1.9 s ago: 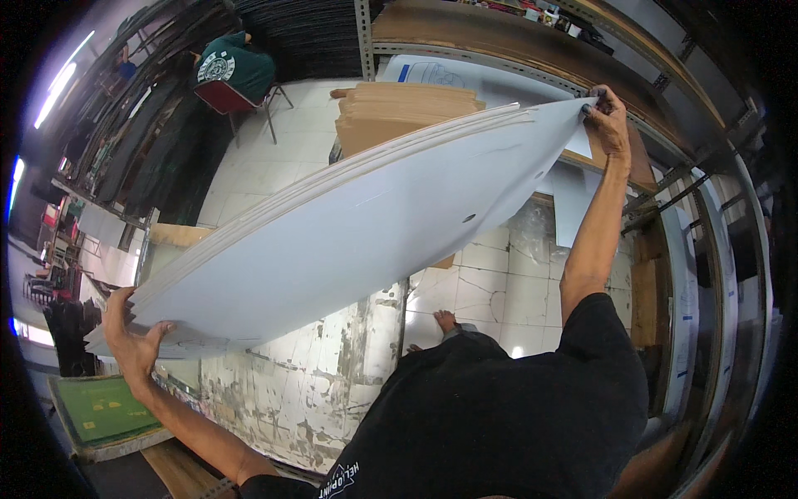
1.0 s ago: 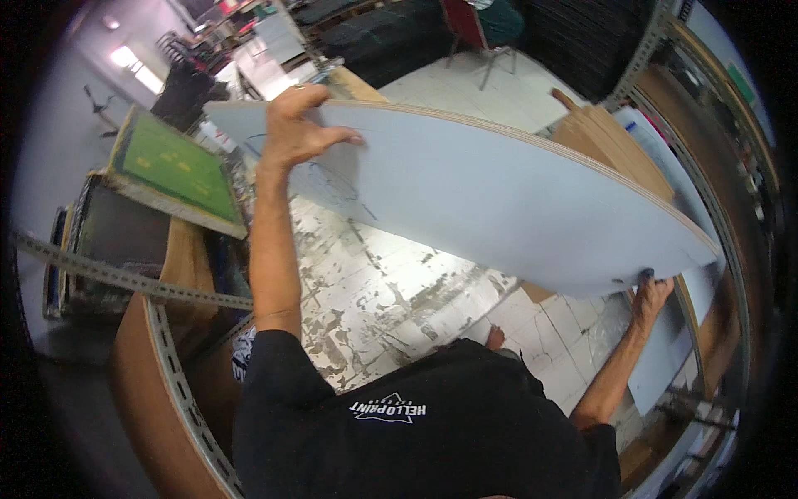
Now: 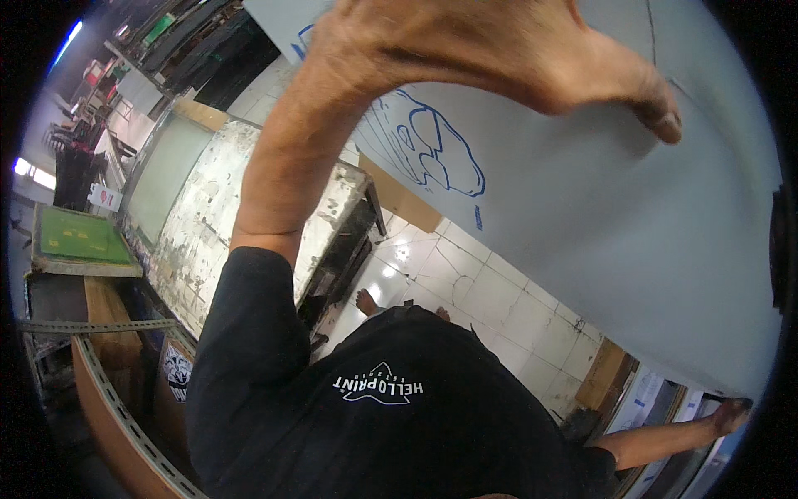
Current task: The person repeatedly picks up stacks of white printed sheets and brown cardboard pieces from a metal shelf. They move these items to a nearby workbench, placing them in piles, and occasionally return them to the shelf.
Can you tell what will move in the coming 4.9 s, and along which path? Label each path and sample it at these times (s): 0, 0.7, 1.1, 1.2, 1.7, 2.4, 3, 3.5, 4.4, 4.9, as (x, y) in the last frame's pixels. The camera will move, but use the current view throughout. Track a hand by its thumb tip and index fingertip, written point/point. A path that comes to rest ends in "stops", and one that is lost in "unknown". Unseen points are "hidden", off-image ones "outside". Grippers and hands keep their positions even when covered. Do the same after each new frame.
stack of white printed cardboard sheets: (586, 200) (515, 240) (493, 263) (497, 263) (487, 269) (528, 253) (502, 208) (423, 151) (438, 123) (438, 129)
white printed cardboard sheet: (549, 109) (549, 109) (549, 109) (549, 109) (549, 109) (549, 109) (549, 109) (549, 109) (549, 109) (525, 126)
left hand: (651, 76)/outside (582, 290)/(580, 287) (552, 325)/(557, 319) (544, 332)/(541, 324) (492, 197)/(477, 190) (550, 237)/(557, 217) (536, 160)/(561, 169) (430, 96)/(453, 102) (417, 87)/(429, 74) (457, 183)/(461, 165)

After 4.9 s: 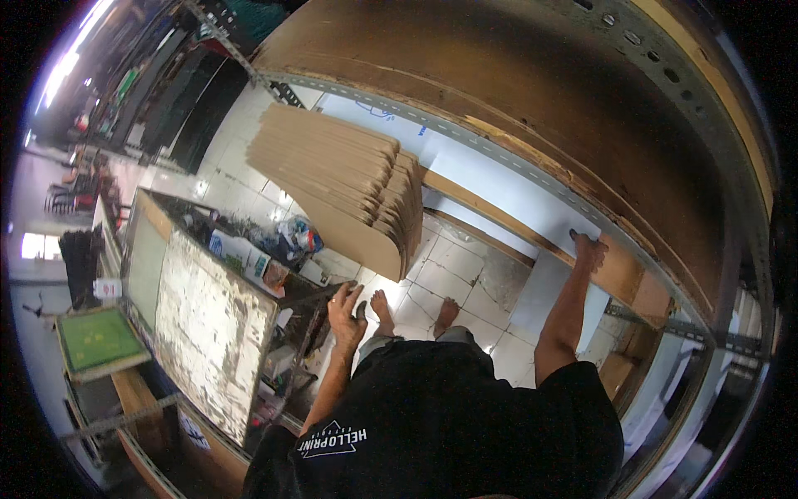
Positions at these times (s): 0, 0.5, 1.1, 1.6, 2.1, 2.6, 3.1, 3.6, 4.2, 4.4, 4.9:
white printed cardboard sheet: (480, 177) (537, 220) (562, 312) (487, 327) (373, 308) (335, 311) (315, 329) (294, 367) (335, 373) (341, 312) (324, 273)
left hand: (360, 305)/(361, 287) (410, 286)/(401, 269) (506, 259)/(506, 255) (419, 367)/(422, 343) (345, 390)/(344, 367) (282, 378)/(274, 354) (261, 393)/(254, 373) (271, 421)/(268, 408) (394, 400)/(362, 390) (418, 373)/(378, 354) (381, 386)/(361, 378)
right hand: (575, 233)/(601, 247) (635, 277)/(639, 274) (594, 438)/(590, 434) (534, 430)/(532, 434) (520, 360)/(530, 355) (507, 336)/(515, 326) (500, 335)/(504, 327) (462, 342)/(466, 323) (349, 429)/(341, 402) (380, 371)/(380, 359) (361, 290)/(354, 275)

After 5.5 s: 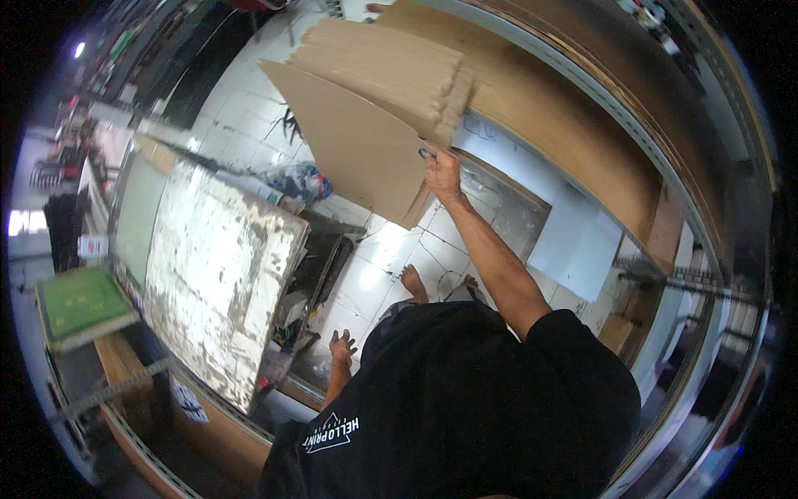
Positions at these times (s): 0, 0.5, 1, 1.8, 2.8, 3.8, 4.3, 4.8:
white printed cardboard sheet: (362, 150) (366, 156) (373, 156) (374, 159) (389, 161) (360, 160) stops
stack of white printed cardboard sheets: (576, 243) (576, 243) (576, 243) (576, 243) (576, 243) (576, 243) (576, 249) (584, 259)
left hand: (346, 328)/(335, 330) (340, 312)/(328, 310) (339, 313)/(326, 312) (340, 308)/(328, 307) (333, 308)/(322, 305) (351, 312)/(343, 304) (464, 244)/(469, 227) (522, 198)/(525, 175)
right hand: (427, 154)/(423, 144) (436, 156)/(436, 147) (446, 161)/(445, 152) (444, 169)/(447, 160) (468, 169)/(487, 165) (497, 254)/(505, 257) (562, 279)/(558, 277) (566, 288)/(566, 289)

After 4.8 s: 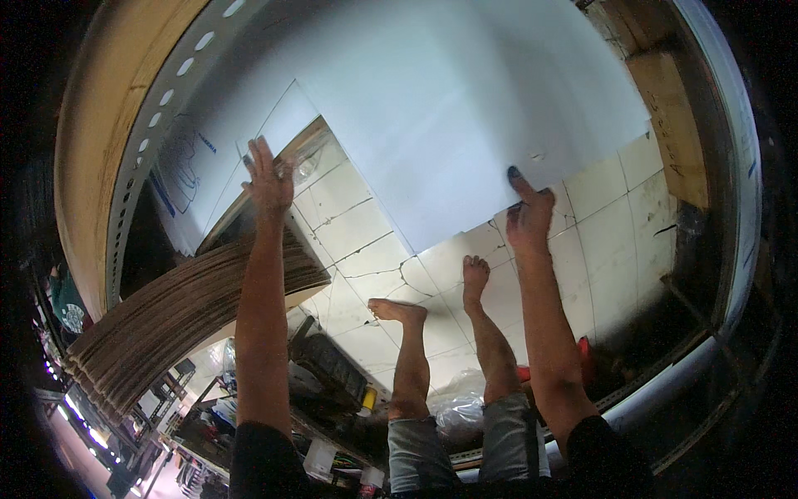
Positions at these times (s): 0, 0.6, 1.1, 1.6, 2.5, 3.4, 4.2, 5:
stack of white printed cardboard sheets: (468, 100) (483, 147) (508, 175) (566, 231) hidden hidden outside outside
left hand: (295, 160)/(259, 140) (281, 182)/(248, 163) (293, 168)/(281, 119) (288, 180)/(276, 134) (430, 280)/(395, 268) (410, 497)/(388, 474) outside outside
right hand: (517, 172)/(524, 164) (572, 302)/(587, 285) (585, 348)/(613, 323) (641, 426)/(646, 410) unknown

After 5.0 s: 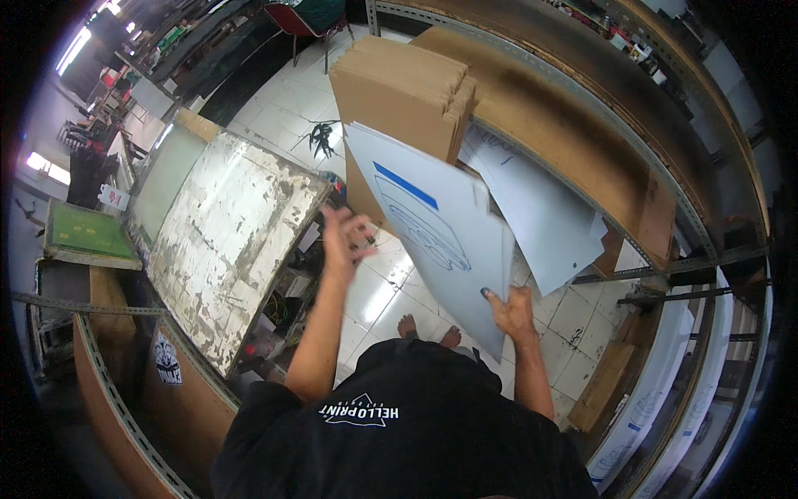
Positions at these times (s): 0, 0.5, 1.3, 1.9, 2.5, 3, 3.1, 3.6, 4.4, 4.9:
stack of white printed cardboard sheets: (443, 243) (406, 262) (371, 266) (328, 285) (404, 248) (448, 186) (439, 176) (388, 145) (333, 191) (333, 191)
stack of white printed cardboard sheets: (536, 212) (536, 212) (536, 212) (536, 212) (536, 212) (536, 212) (536, 212) (536, 212) (525, 227) (532, 217)
left hand: (328, 208)/(357, 215) (364, 217)/(358, 202) (351, 265)/(350, 245) (310, 301)/(306, 290) (381, 238)/(378, 232) (442, 158)/(439, 147) (430, 143)/(429, 133) (368, 117)/(373, 110) (404, 200)/(402, 183) (407, 316)/(411, 304)
right hand: (487, 295)/(487, 282) (443, 333)/(438, 304) (433, 245)/(442, 206) (361, 246)/(358, 229) (487, 246)/(484, 235) (521, 224)/(521, 219) (505, 207)/(506, 204) (429, 166)/(432, 161) (533, 283)/(546, 295) (554, 274)/(555, 282)

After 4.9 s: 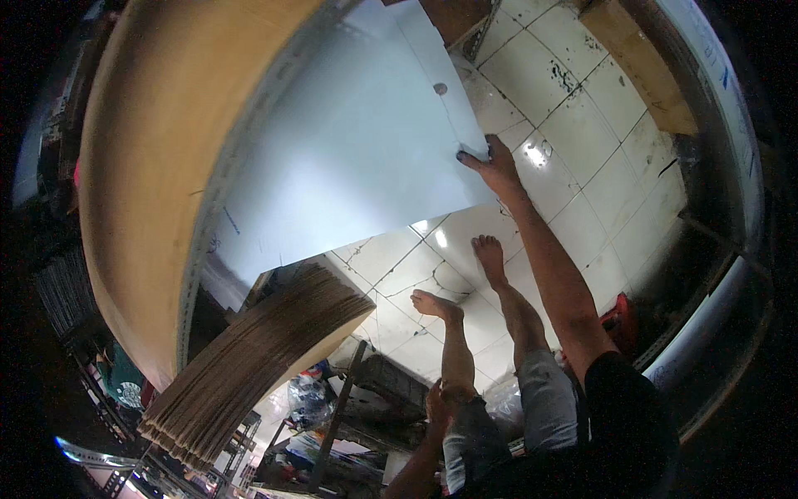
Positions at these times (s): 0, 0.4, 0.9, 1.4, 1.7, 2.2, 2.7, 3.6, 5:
stack of white printed cardboard sheets: (337, 156) (327, 157) (338, 169) (324, 179) (307, 152) (297, 143) (317, 157) (372, 185) (375, 214)
left hand: (456, 391)/(444, 377) (370, 267)/(385, 255) (345, 219)/(360, 204) (328, 219)/(341, 205) (303, 186)/(316, 173) (298, 172)/(313, 159) (268, 255)/(288, 231) (318, 279)/(316, 269) (431, 316)/(427, 301)
right hand: (459, 157)/(474, 145) (428, 150)/(457, 120) (495, 151)/(511, 134) (483, 129)/(487, 114) (444, 66)/(450, 50) (426, 62)/(427, 63) (453, 72)/(457, 65) (567, 223)/(590, 211) (446, 88)/(427, 59)

